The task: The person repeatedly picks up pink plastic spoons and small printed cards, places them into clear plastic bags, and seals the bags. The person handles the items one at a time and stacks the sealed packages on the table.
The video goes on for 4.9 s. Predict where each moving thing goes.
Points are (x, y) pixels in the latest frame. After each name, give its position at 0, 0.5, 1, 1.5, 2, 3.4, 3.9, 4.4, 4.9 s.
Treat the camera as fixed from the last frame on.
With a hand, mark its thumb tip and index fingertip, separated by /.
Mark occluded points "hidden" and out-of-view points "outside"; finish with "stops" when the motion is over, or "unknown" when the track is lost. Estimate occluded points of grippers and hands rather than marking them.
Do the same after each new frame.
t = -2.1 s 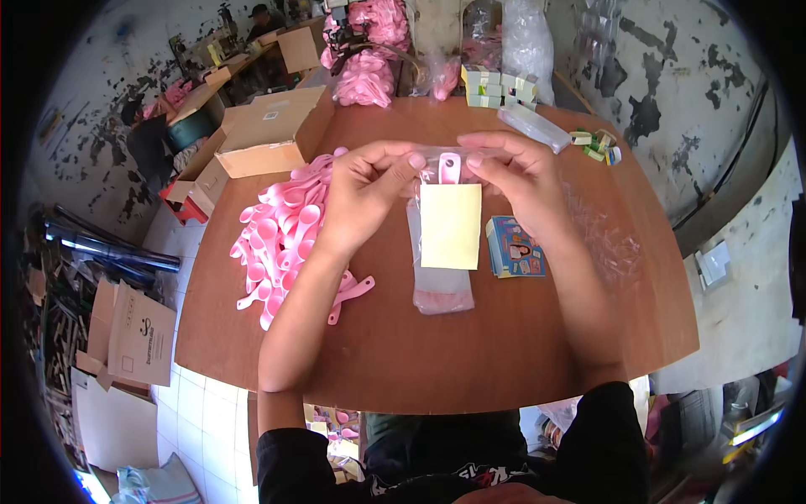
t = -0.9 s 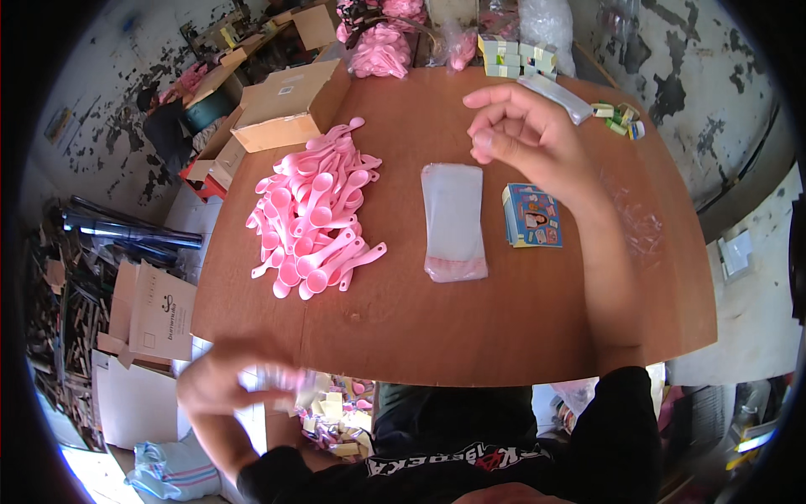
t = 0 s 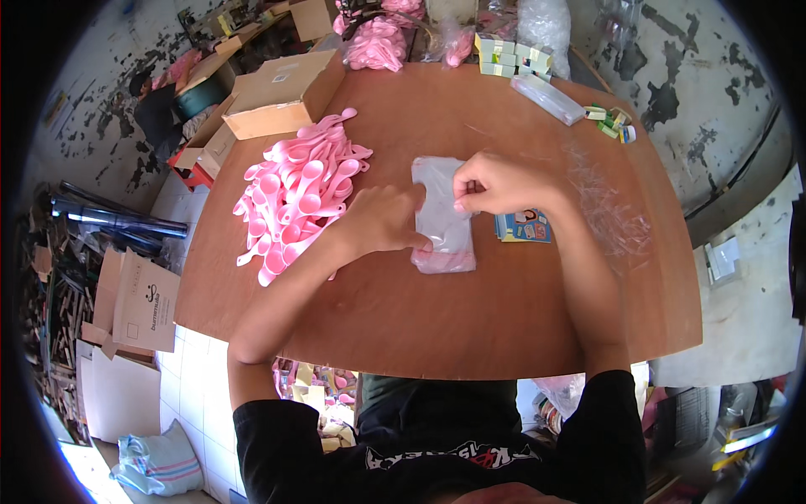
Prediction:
clear plastic bag: (441, 208) (432, 124) (428, 117) (423, 155) (430, 163) (374, 118) (414, 155) (428, 165) (410, 206)
blue printed card with yellow back: (525, 223) (519, 206) (513, 106) (454, 116) (425, 159) (351, 139) (395, 166) (415, 173) (383, 216)
pink plastic spoon: hidden hidden hidden hidden hidden (468, 113) (488, 92) (443, 129) (431, 198)
left hand: (421, 246)/(407, 218) (447, 132)/(438, 127) (450, 133)/(447, 117) (457, 151)/(454, 144) (461, 132)/(466, 125) (405, 119)/(395, 78) (439, 166)/(446, 101) (435, 121)/(455, 124) (449, 170)/(448, 173)
right hand: (464, 208)/(469, 204) (532, 231)/(526, 213) (556, 108)/(554, 100) (497, 103)/(498, 97) (467, 144)/(459, 132) (511, 104)/(491, 96) (530, 76)/(517, 66) (460, 112)/(465, 109) (454, 143)/(456, 137)

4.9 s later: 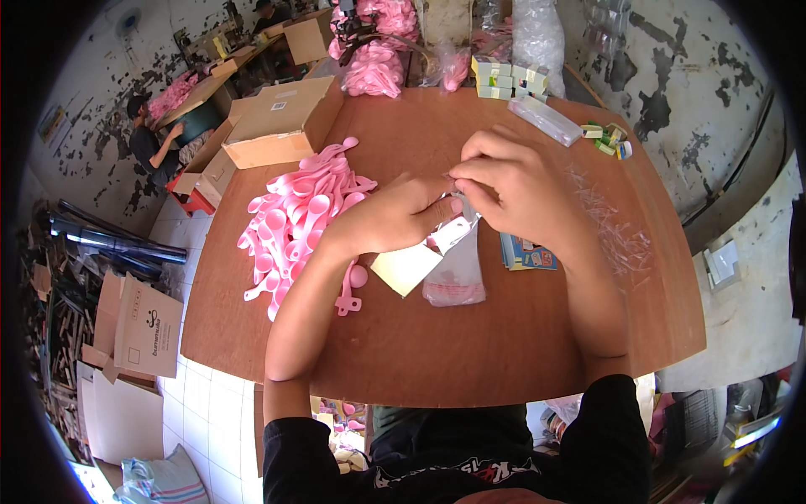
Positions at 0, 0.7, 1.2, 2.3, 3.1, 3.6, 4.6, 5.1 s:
clear plastic bag: (426, 248) (436, 232) (433, 250) (444, 185) (460, 179) (453, 177) (440, 208) (298, 325)
blue printed card with yellow back: (407, 266) (418, 259) (415, 274) (439, 205) (463, 195) (454, 194) (440, 222) (304, 335)
pink plastic spoon: (443, 237) (447, 223) (452, 239) (454, 185) (476, 168) (468, 153) (461, 166) (306, 303)
left hand: (459, 208)/(457, 209) (455, 179)/(468, 174) (458, 205)/(469, 194) (434, 144)/(440, 146) (469, 198)/(457, 130) (449, 152)/(444, 125) (407, 163)/(417, 157) (270, 333)/(260, 297)
right hand: (465, 182)/(467, 176) (532, 146)/(527, 140) (470, 178)/(480, 171) (530, 166)/(522, 149) (470, 145)/(465, 149) (477, 141)/(466, 135) (483, 165)/(470, 155) (478, 168)/(472, 137)

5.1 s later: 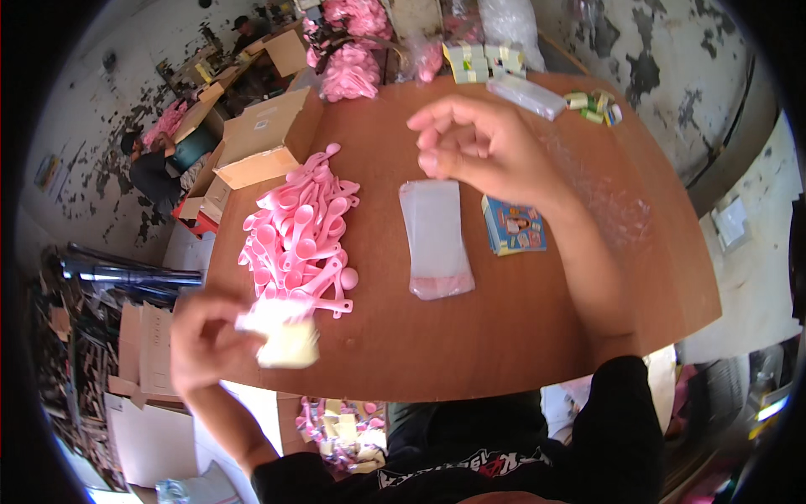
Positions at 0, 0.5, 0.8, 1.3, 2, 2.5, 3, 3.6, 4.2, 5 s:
clear plastic bag: (436, 239) (433, 239) (422, 239) (418, 227) (381, 222) (324, 169) (321, 155) (332, 149) (346, 155) (354, 166)
blue printed card with yellow back: (516, 226) (516, 226) (516, 226) (516, 226) (517, 203) (394, 178) (387, 161) (376, 180) (349, 161) (331, 173)
left hand: (259, 344)/(243, 313) (323, 411)/(322, 376) (402, 269)/(393, 255) (400, 216)/(447, 235) (408, 228)/(417, 212) (361, 155)/(369, 139) (350, 148)/(348, 132) (376, 149)/(380, 132) (388, 156)/(398, 144) (360, 154)/(369, 124)
right hand: (423, 158)/(416, 128) (442, 257)/(446, 246) (450, 254)/(450, 251) (439, 262)/(441, 251) (531, 206)/(541, 205) (429, 161)/(429, 147) (422, 146)/(422, 135) (410, 166)/(410, 152) (410, 162)/(414, 134) (403, 182)/(397, 174)

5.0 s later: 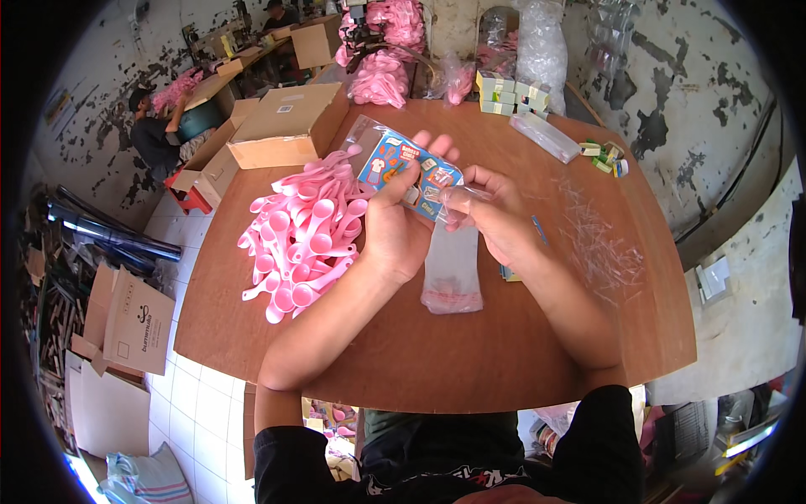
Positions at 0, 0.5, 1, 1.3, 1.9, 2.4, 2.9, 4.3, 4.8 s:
clear plastic bag: (413, 171) (412, 177) (403, 182) (329, 154) (358, 158) (370, 140) (390, 153) (410, 165) (462, 157)
blue printed card with yellow back: (409, 173) (406, 175) (374, 166) (288, 149) (318, 149) (333, 132) (354, 143) (394, 161) (431, 165)
pink plastic spoon: hidden hidden hidden hidden hidden (454, 168) (451, 174) (432, 168) (470, 159)
left hand: (416, 162)/(425, 136) (411, 166)/(416, 133) (374, 156)/(380, 127) (284, 129)/(293, 112) (320, 124)/(329, 108) (332, 113)/(339, 100) (355, 131)/(357, 118) (397, 138)/(414, 144) (423, 139)/(449, 157)
right hand: (445, 198)/(439, 189) (446, 192)/(447, 199) (453, 191)/(454, 175) (389, 210)/(383, 198) (353, 208)/(352, 201) (464, 161)/(456, 142) (468, 169)/(449, 141) (458, 170)/(443, 158) (497, 131)/(491, 138)

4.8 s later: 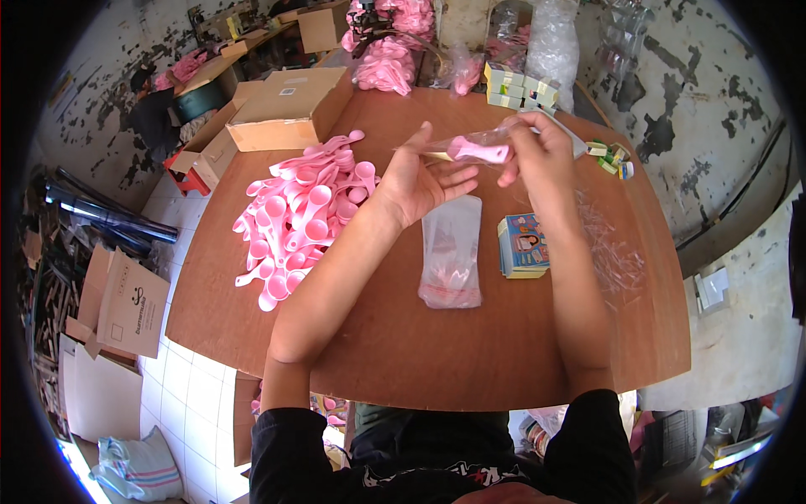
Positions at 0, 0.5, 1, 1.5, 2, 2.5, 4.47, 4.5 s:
clear plastic bag: (469, 149) (478, 166) (468, 201) (470, 206) (470, 176) (473, 177) (458, 194) (457, 194)
blue printed card with yellow back: (437, 155) (443, 185) (451, 224) (439, 229) (450, 212) (452, 211) (456, 203) (455, 204)
pink plastic spoon: (477, 151) (483, 162) (476, 200) (465, 213) (475, 178) (480, 180) (486, 156) (485, 156)
left hand: (430, 127)/(455, 148) (487, 164)/(468, 125) (472, 153)/(483, 149) (467, 168)/(482, 155) (457, 131)/(464, 108) (467, 141)/(468, 141) (430, 139)/(443, 131) (430, 139)/(443, 132)
right hand: (508, 125)/(501, 131) (513, 118)/(504, 118) (507, 135)/(511, 133) (501, 158)/(502, 153) (620, 138)/(616, 142) (584, 160)/(574, 143) (506, 160)/(493, 153) (506, 160)/(492, 153)

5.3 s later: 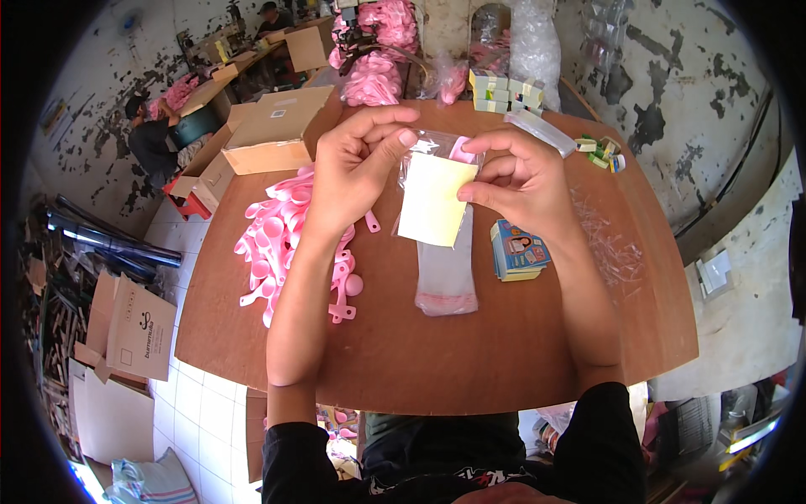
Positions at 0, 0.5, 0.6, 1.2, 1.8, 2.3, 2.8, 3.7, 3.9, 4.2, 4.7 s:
clear plastic bag: (437, 189) (318, 400) (320, 458) hidden hidden hidden hidden hidden hidden hidden hidden
blue printed card with yellow back: (436, 200) (315, 416) hidden hidden hidden hidden hidden hidden hidden hidden hidden
clear plastic bag: hidden (460, 254) (460, 254) (442, 258) (455, 249) (447, 177) (442, 180) (438, 226) (425, 245) (428, 255) (387, 152)
blue printed card with yellow back: (521, 247) (521, 247) (521, 247) (521, 247) (521, 247) (517, 247) (511, 155) (455, 217) (445, 229) (421, 263) hidden
left hand: (410, 138)/(412, 114) (310, 408)/(328, 375) (308, 463)/(325, 444) (387, 487)/(405, 482) (445, 255)/(445, 207) (460, 184)/(458, 159) (459, 187)/(466, 170) (472, 200)/(477, 188) (468, 184)/(479, 175) (485, 201)/(496, 180) (388, 115)/(446, 142)
right hand: (464, 192)/(465, 148) (487, 181)/(485, 125) (483, 172)/(479, 128) (452, 281)/(451, 270) (476, 246)/(477, 241) (532, 270)/(524, 253) (554, 146)/(554, 136) (481, 185)/(480, 173) (480, 197)/(471, 188) (467, 236)/(459, 227) (453, 198)/(440, 163)

